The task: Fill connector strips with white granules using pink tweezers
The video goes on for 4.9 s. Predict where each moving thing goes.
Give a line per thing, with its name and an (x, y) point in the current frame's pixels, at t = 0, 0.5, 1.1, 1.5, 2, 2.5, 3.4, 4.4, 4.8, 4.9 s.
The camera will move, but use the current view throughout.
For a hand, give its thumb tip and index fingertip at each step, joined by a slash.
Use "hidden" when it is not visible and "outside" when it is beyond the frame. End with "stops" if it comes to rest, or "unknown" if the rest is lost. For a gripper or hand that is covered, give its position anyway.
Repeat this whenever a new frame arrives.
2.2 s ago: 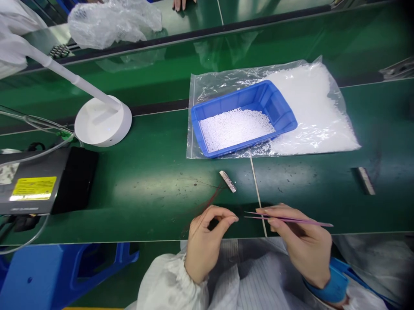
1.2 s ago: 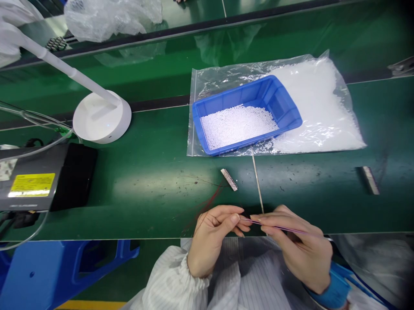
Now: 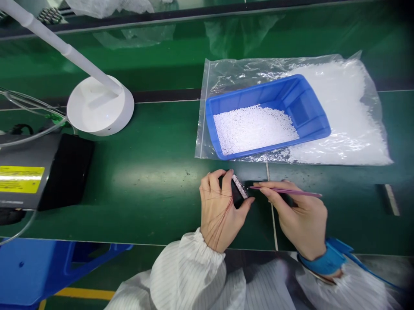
pink tweezers: (285, 191) (284, 191) (289, 193) (293, 205) (299, 213) (294, 227) (323, 204) (284, 192) (280, 195) (279, 195)
left hand: (248, 195)/(235, 171) (247, 194)/(237, 173) (248, 195)/(237, 173) (241, 203)/(233, 183) (235, 207)/(241, 212) (244, 217)/(245, 216) (239, 208)/(230, 182) (249, 196)/(239, 174) stops
right hand: (264, 189)/(258, 187) (262, 189)/(257, 186) (267, 191)/(263, 187) (273, 203)/(269, 200) (275, 211)/(272, 207) (268, 224)/(264, 221) (289, 200)/(286, 197) (260, 190)/(256, 189) (258, 191)/(253, 188) (257, 191)/(252, 188)

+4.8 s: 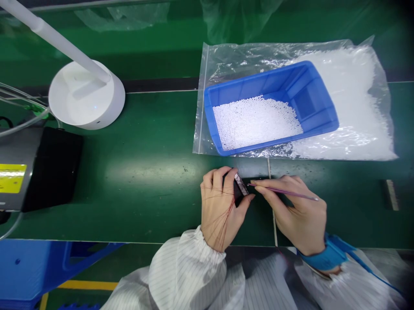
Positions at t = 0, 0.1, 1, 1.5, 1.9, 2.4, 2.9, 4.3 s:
pink tweezers: (283, 192) (282, 193) (278, 191) (278, 194) (281, 186) (281, 184) (277, 187) (376, 166)
left hand: (248, 192)/(240, 170) (248, 192)/(239, 170) (236, 189)/(245, 185) (242, 190)/(240, 187) stops
right hand: (259, 188)/(255, 185) (258, 188)/(254, 185) (256, 191)/(251, 187) (256, 192)/(251, 188) (258, 185)/(254, 183) (258, 184)/(255, 181) (257, 186)/(253, 183) (303, 163)/(305, 151)

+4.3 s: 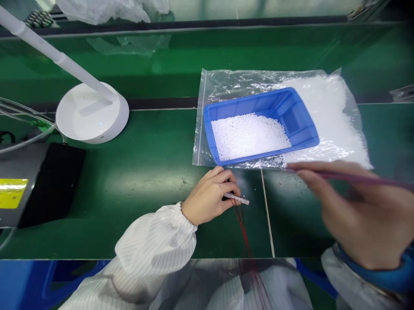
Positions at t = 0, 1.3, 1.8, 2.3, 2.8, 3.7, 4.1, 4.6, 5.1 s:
pink tweezers: (349, 178) (310, 183) (279, 200) (274, 199) (279, 202) (276, 197) (277, 200) (271, 201) (352, 142)
right hand: (292, 175)/(292, 165) (282, 186)/(277, 182) (259, 199)/(254, 196) (255, 198)/(251, 196) (257, 201)/(254, 196) (256, 197)/(253, 193) (256, 198)/(253, 194) (251, 198)/(248, 195) (303, 148)/(300, 140)

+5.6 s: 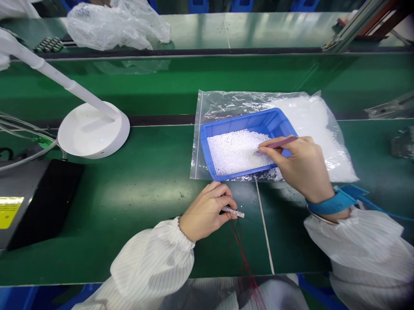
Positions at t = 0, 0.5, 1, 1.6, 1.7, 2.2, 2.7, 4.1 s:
pink tweezers: (276, 145) (283, 146) (279, 211) (271, 214) (273, 214) (273, 212) (272, 213) (290, 145)
right hand: (260, 149)/(262, 153) (267, 151)/(265, 153) (261, 212)/(255, 207) (255, 215)/(250, 210) (256, 215)/(251, 210) (256, 213)/(251, 208) (254, 213)/(250, 208) (271, 149)/(269, 151)

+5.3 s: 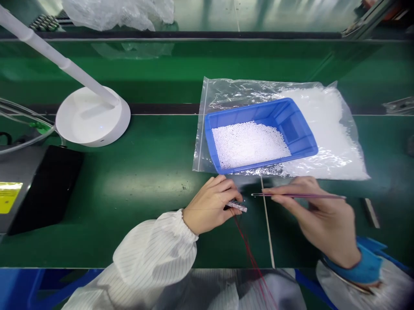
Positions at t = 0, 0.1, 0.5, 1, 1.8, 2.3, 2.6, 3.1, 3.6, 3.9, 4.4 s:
pink tweezers: (299, 195) (284, 201) (275, 205) (278, 203) (277, 203) (273, 202) (283, 203) (283, 206) (278, 210) (311, 202) (301, 137)
right hand: (274, 198)/(269, 192) (266, 202)/(260, 198) (257, 207)/(253, 203) (260, 203)/(256, 199) (258, 202)/(254, 202) (255, 203)/(252, 202) (263, 204)/(258, 200) (264, 206)/(260, 203) (261, 209)/(255, 204) (283, 203)/(280, 195) (281, 141)/(279, 143)

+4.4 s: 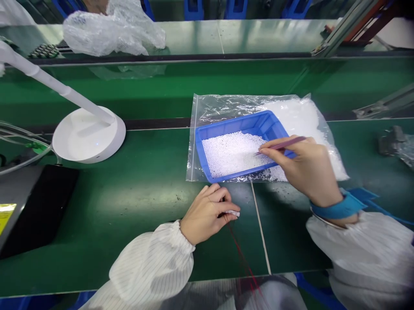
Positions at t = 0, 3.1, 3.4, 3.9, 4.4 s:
pink tweezers: (281, 146) hidden (283, 149) (269, 151) (274, 150)
left hand: (237, 215)/(240, 213) (180, 159)/(206, 163) (177, 201)/(187, 202) (214, 222)/(225, 206) (224, 223)/(233, 205)

